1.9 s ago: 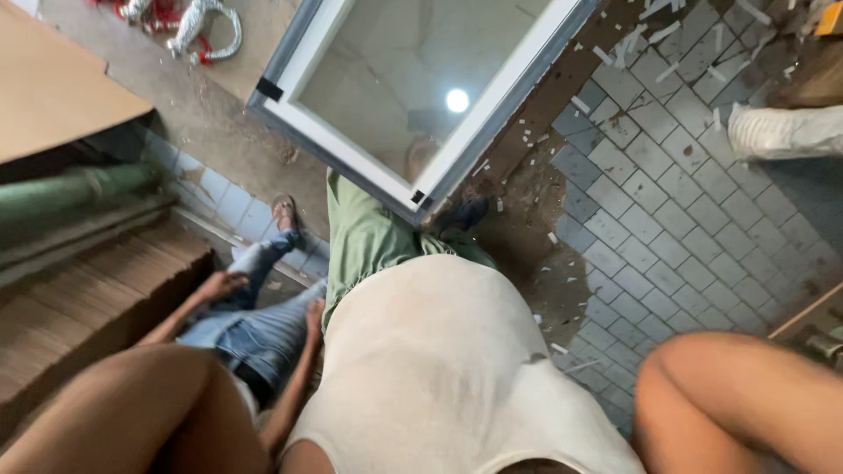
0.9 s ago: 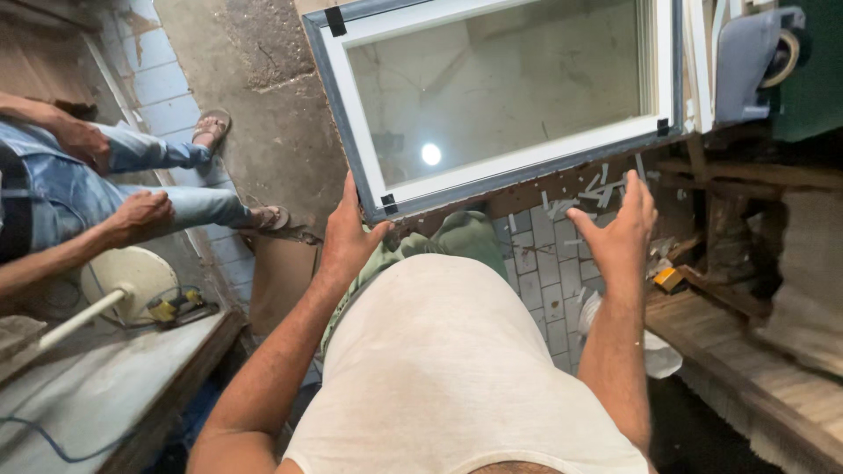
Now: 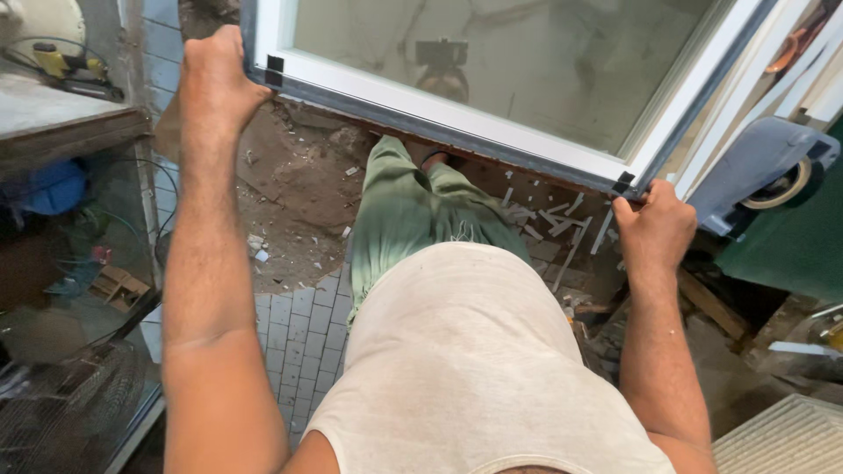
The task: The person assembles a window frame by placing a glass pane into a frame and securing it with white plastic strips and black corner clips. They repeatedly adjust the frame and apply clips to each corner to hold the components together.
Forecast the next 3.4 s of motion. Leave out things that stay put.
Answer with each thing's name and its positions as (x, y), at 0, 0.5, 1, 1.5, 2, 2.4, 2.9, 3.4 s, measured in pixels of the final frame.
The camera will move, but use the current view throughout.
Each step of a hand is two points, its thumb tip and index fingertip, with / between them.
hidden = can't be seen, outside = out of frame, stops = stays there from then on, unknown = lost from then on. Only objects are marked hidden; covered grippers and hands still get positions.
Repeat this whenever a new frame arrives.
grey frame with glass and taped white border: (494, 46) (501, 50) (512, 46) (516, 41) (521, 42) (512, 35) (508, 1) (552, 4)
left hand: (277, 65)/(254, 43) (301, 89)/(273, 33) (288, 82)/(262, 30) (291, 79)/(270, 39) (278, 94)/(263, 44) (321, 87)/(267, 12) (286, 18)/outside (235, 8)/outside
right hand: (619, 197)/(645, 192) (613, 187)/(635, 184) (631, 204)/(687, 155) (649, 166)/(651, 182) (655, 162)/(644, 181) (669, 143)/(656, 160) (705, 147)/(707, 149) (780, 230)/(766, 247)

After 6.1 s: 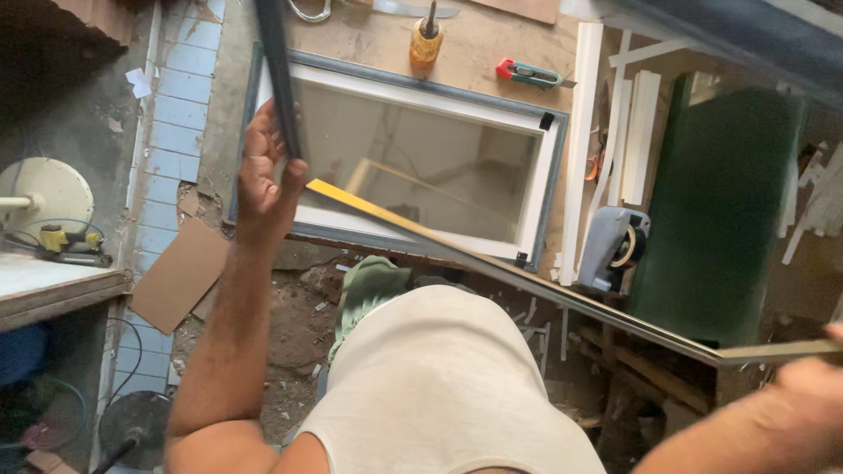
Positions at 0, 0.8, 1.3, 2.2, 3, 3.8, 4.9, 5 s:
grey rectangular frame: (540, 224) (398, 162) (400, 161) (415, 162) stops
clear glass pane: hidden hidden hidden (719, 232) (823, 255) (405, 193) (411, 167) (411, 165)
left hand: (298, 162)/(280, 110) (259, 227)/(221, 175) (243, 222)/(236, 197) (371, 313)/(348, 291) (448, 255)/(441, 252) (264, 169)/(252, 141) (269, 173)/(257, 154) (268, 173)/(255, 153)
right hand: (838, 294)/outside (511, 268)/(561, 234) (532, 276)/(543, 274) (702, 330)/(691, 328) outside (578, 241)/(585, 223) (542, 231)/(549, 209) (539, 231)/(548, 209)

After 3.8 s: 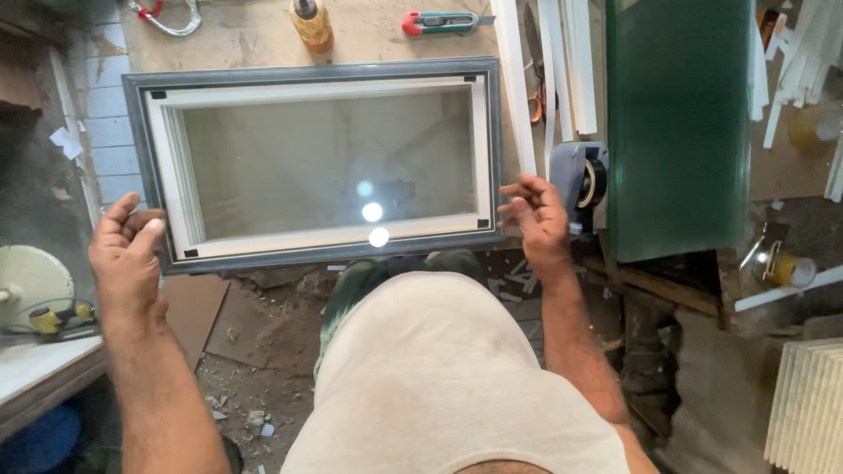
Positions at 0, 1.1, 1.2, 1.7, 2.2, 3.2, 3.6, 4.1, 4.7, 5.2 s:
clear glass pane: (336, 191) (332, 158) (331, 156) (340, 158) (341, 157) (327, 164) stops
long white plastic strip: hidden hidden hidden hidden hidden hidden (534, 137) (561, 142) (418, 199) (340, 238)
left hand: (161, 217)/(137, 190) (176, 216)/(156, 199) (173, 216)/(153, 200) (194, 216)/(155, 193) (193, 214)/(149, 189) (189, 256)/(171, 240) (188, 258)/(145, 249) (264, 253)/(236, 242) (350, 172)/(355, 161) (190, 239)/(175, 235)
right hand: (519, 197)/(523, 174) (487, 192)/(489, 166) (484, 192)/(487, 166) (485, 195)/(489, 167) (487, 196)/(496, 166) (481, 249)/(504, 221) (539, 234)/(555, 222) (571, 236)/(588, 224) (572, 248)/(570, 232) (490, 218)/(499, 209)

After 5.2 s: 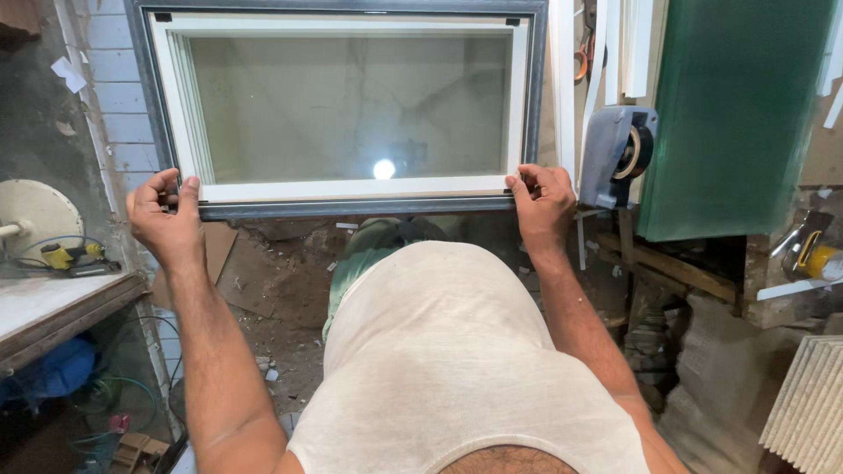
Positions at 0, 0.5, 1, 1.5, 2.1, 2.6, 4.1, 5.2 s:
long white plastic strip: hidden hidden (562, 96) (406, 74) (337, 54) (343, 36) (335, 31) (335, 31)
short white plastic strip: hidden hidden hidden hidden hidden hidden outside (529, 106)
left hand: (190, 180)/(174, 174) (189, 207)/(167, 190) (143, 185)/(123, 178) (393, 183)/(379, 110) (177, 58)/(131, 6) (164, 32)/(143, 7) (186, 45)/outside (509, 158)/(521, 119)
right hand: (511, 179)/(522, 170) (527, 186)/(544, 180) (562, 196)/(574, 197) (489, 193)/(489, 181) (512, 36)/(535, 29) (526, 21)/outside (631, 42)/(641, 48) (534, 171)/(551, 174)

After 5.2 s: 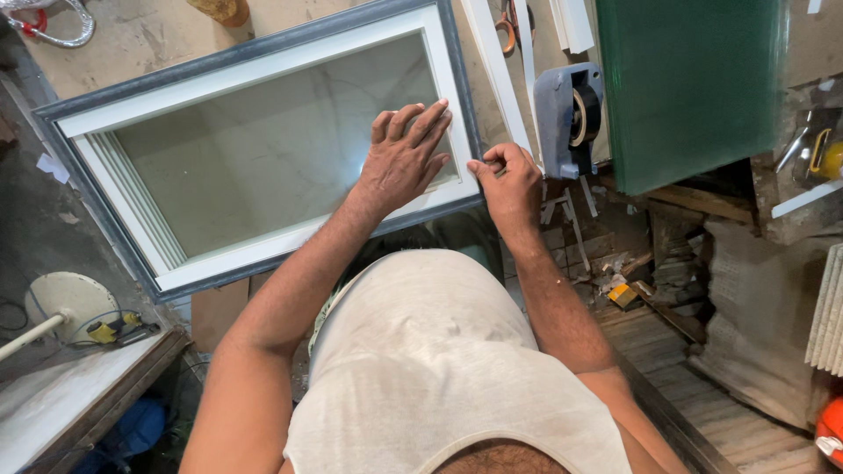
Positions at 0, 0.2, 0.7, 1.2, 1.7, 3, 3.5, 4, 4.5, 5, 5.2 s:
piece of black tape: hidden hidden hidden (586, 171) (590, 172) (483, 193) stops
left hand: (445, 157)/(445, 115) (448, 158)/(449, 118) (450, 160)/(453, 120) (455, 160)/(456, 120) (451, 178)/(454, 121) (454, 194)/(455, 122) (451, 195)/(454, 123) (452, 194)/(455, 123) (461, 190)/(464, 118) (478, 156)/(467, 119) (479, 138)/(468, 123)
right hand: (475, 163)/(493, 161) (578, 155)/(587, 156) (591, 163)/(592, 167) (596, 177)/(592, 180) (586, 174)/(595, 178) (475, 192)/(496, 181) (476, 205)/(506, 194) (596, 159)/(593, 161) (613, 165)/(602, 168) (600, 169)/(608, 170) (594, 187)/(608, 186)

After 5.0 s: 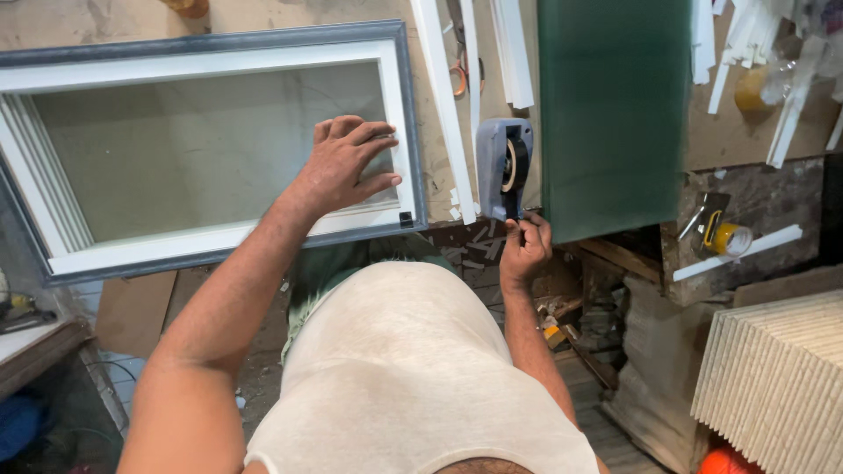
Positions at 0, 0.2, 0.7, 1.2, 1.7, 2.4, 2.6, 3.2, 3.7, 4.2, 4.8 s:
short white plastic strip: hidden hidden hidden hidden hidden hidden hidden (508, 14) outside (437, 93) (374, 108)
piece of black tape: (512, 216) (511, 221) (423, 169) (395, 81) (383, 31) stops
left hand: (396, 184)/(392, 148) (398, 168)/(392, 152) (429, 176)/(427, 158) (381, 92)/(382, 88) (383, 73)/(354, 46) (386, 75)/(355, 41) (388, 74)/(359, 36) (387, 80)/(381, 28) (387, 78)/(378, 10) (444, 123)/(449, 97) (358, 149)/(371, 150)
right hand: (509, 214)/(516, 216) (504, 230)/(515, 230) (421, 178)/(435, 156) (392, 81)/(396, 78) (385, 19)/(390, 23) (367, 24)/(374, 18) (364, 23)/outside (512, 54)/(529, 59) (523, 43)/(533, 48) (481, 168)/(478, 166) (518, 200)/(514, 203)

